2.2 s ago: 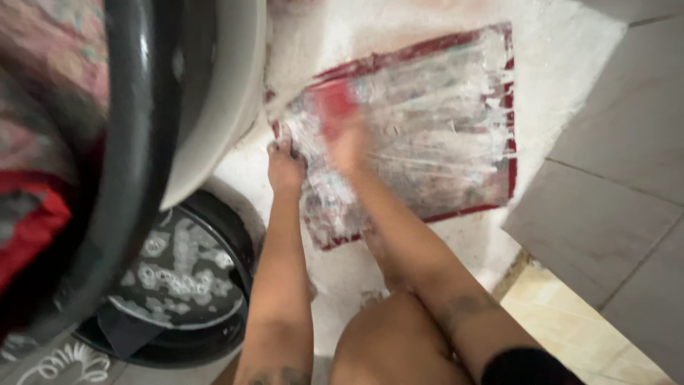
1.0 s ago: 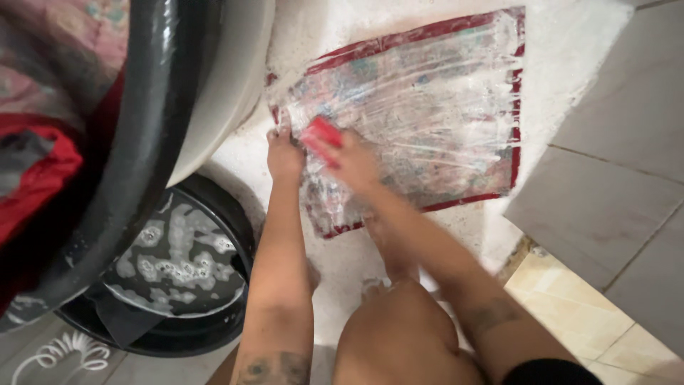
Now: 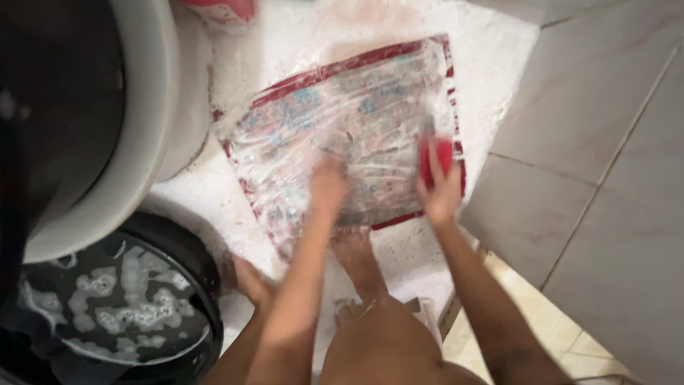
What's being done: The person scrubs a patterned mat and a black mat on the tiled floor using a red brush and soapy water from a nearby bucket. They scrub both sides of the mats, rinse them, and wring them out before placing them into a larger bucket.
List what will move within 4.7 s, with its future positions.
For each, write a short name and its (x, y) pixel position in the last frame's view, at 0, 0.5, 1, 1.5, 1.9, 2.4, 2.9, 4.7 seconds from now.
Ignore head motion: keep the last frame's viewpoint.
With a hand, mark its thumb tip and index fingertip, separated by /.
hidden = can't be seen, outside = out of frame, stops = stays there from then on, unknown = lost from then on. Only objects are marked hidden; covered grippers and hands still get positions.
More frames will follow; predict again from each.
red scrub brush: (435, 159) (408, 36) (410, 201) (404, 187) (425, 159) (443, 122) (382, 148) (249, 237)
left hand: (337, 176)/(332, 155) (353, 177)/(353, 150) (357, 177)/(355, 150) (330, 214)/(331, 194) (328, 215)/(328, 194) (284, 209)/(249, 205) (271, 209)/(264, 210) (227, 227)/(224, 225)
right hand: (419, 176)/(433, 144) (390, 70)/(403, 28) (396, 223)/(401, 199) (397, 197)/(413, 183) (396, 177)/(415, 150) (418, 143)/(432, 115) (368, 170)/(369, 141) (263, 243)/(245, 231)

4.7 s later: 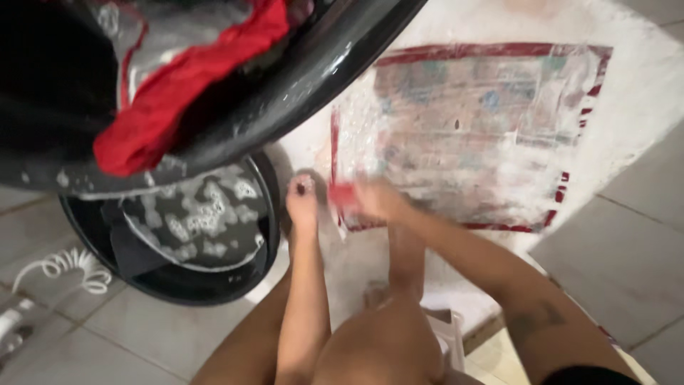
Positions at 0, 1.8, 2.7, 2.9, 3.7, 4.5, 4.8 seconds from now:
red scrub brush: (344, 195) (560, 196) (615, 177) (478, 192) (572, 167) (415, 203) (628, 163)
patterned mat with red border: (462, 137) (462, 135) (470, 114) (469, 117) (463, 116) (474, 116) (470, 114)
left hand: (310, 178)/(307, 175) (380, 183)/(357, 148) (390, 182)/(354, 146) (390, 181)/(355, 145) (389, 179)/(353, 144) (397, 182)/(362, 145) (391, 179)/(356, 144)
right hand: (354, 205)/(343, 188) (526, 190)/(547, 173) (567, 189)/(588, 172) (494, 193)/(501, 175) (533, 189)/(542, 165) (453, 193)/(451, 170) (565, 168)/(581, 147)

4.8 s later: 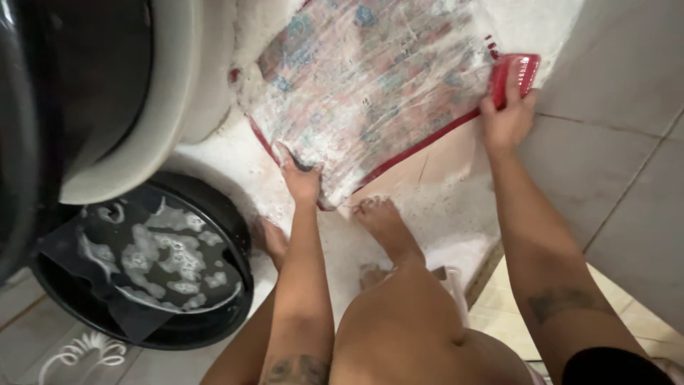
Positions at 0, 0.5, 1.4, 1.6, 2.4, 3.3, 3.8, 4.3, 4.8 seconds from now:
red scrub brush: (513, 79) (482, 92) (331, 196) (454, 103) (352, 168) (407, 103) (432, 104) (326, 178) (365, 165)
patterned mat with red border: (370, 81) (362, 87) (367, 77) (366, 85) (370, 82) (371, 64) (377, 68) (365, 90) (348, 109)
left hand: (322, 168)/(275, 146) (321, 168)/(273, 146) (321, 164)/(274, 140) (322, 163)/(273, 139) (322, 169)/(275, 142) (322, 194)/(324, 195) (329, 198)/(333, 194) (316, 211)/(311, 203) (342, 196)/(325, 164)
right hand: (461, 104)/(469, 79) (444, 118)/(445, 95) (353, 185)/(344, 170) (430, 129)/(430, 102) (382, 163)/(384, 137) (386, 134)/(391, 106) (409, 127)/(423, 99) (336, 195)/(324, 176) (372, 166)/(373, 148)

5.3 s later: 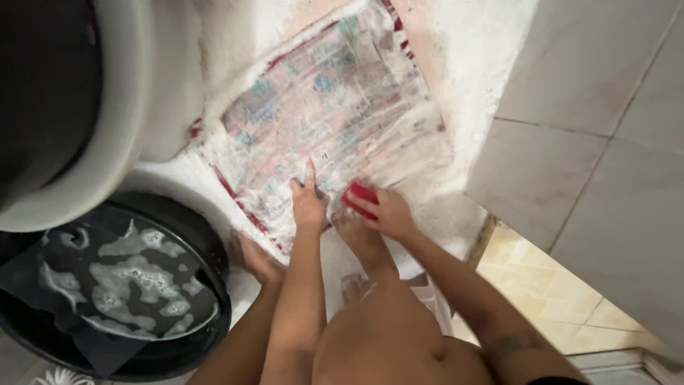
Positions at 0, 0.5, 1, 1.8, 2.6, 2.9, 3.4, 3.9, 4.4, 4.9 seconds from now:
red scrub brush: (362, 200) (352, 178) (359, 143) (323, 131) (428, 110) outside (390, 76) (319, 2) (381, 150) (357, 90)
patterned mat with red border: (321, 128) (324, 119) (326, 116) (322, 117) (313, 113) (308, 114) (312, 117) (303, 112) (311, 104) (310, 111)
right hand: (392, 168)/(385, 147) (362, 199)/(342, 178) (358, 157)/(350, 138) (322, 161)/(318, 125) (409, 135)/(421, 97) (357, 26)/outside (381, 105)/(383, 64) (318, 41)/outside (377, 173)/(369, 139) (276, 56)/(274, 16)

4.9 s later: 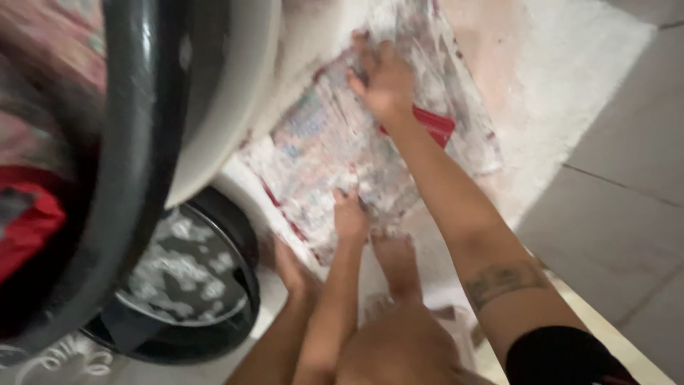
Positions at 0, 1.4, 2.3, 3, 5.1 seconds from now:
red scrub brush: (427, 126) (417, 208) (465, 165) (453, 123) (442, 115)
patterned mat with red border: (369, 134) (365, 130) (388, 150) (393, 155) (385, 139)
left hand: (358, 204)/(351, 177) (361, 202)/(351, 173) (376, 220)/(370, 192) (348, 191)/(331, 172) (296, 175)/(286, 148)
right hand: (352, 77)/(360, 38) (417, 199)/(425, 190) (455, 182)/(459, 154) (426, 136)/(449, 111) (431, 126)/(425, 112)

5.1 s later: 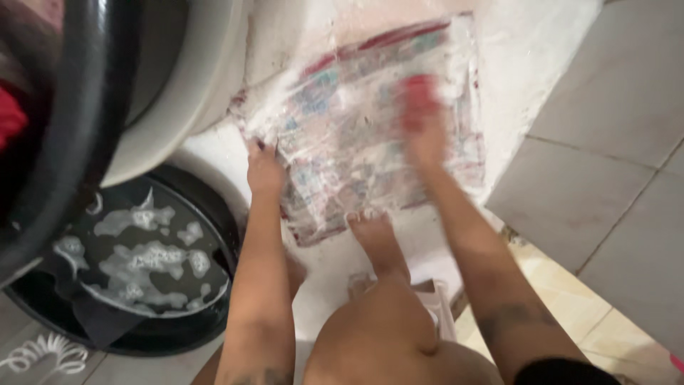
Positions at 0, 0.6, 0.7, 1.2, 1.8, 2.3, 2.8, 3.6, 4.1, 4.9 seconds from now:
red scrub brush: (419, 102) (438, 130) (462, 135) (269, 123) (257, 175) (262, 187) (266, 189) (264, 159) (295, 203) (253, 124)
patterned mat with red border: (369, 128) (370, 133) (368, 141) (372, 137) (370, 132) (366, 138) (369, 134) (366, 135) (358, 142) (377, 128)
left hand: (286, 166)/(275, 140) (302, 210)/(291, 193) (301, 215)/(283, 203) (249, 232)/(265, 218) (291, 235)/(287, 230) (249, 235)/(253, 225) (251, 236)/(257, 225) (240, 230)/(249, 216) (233, 230)/(244, 218) (277, 230)/(276, 222)
right hand: (409, 110)/(404, 99) (419, 147)/(425, 126) (436, 152)/(451, 125) (286, 147)/(261, 131) (269, 183)/(273, 168) (271, 202)/(261, 181) (281, 207)/(259, 197) (267, 175)/(267, 159) (297, 213)/(307, 197) (264, 149)/(257, 127)

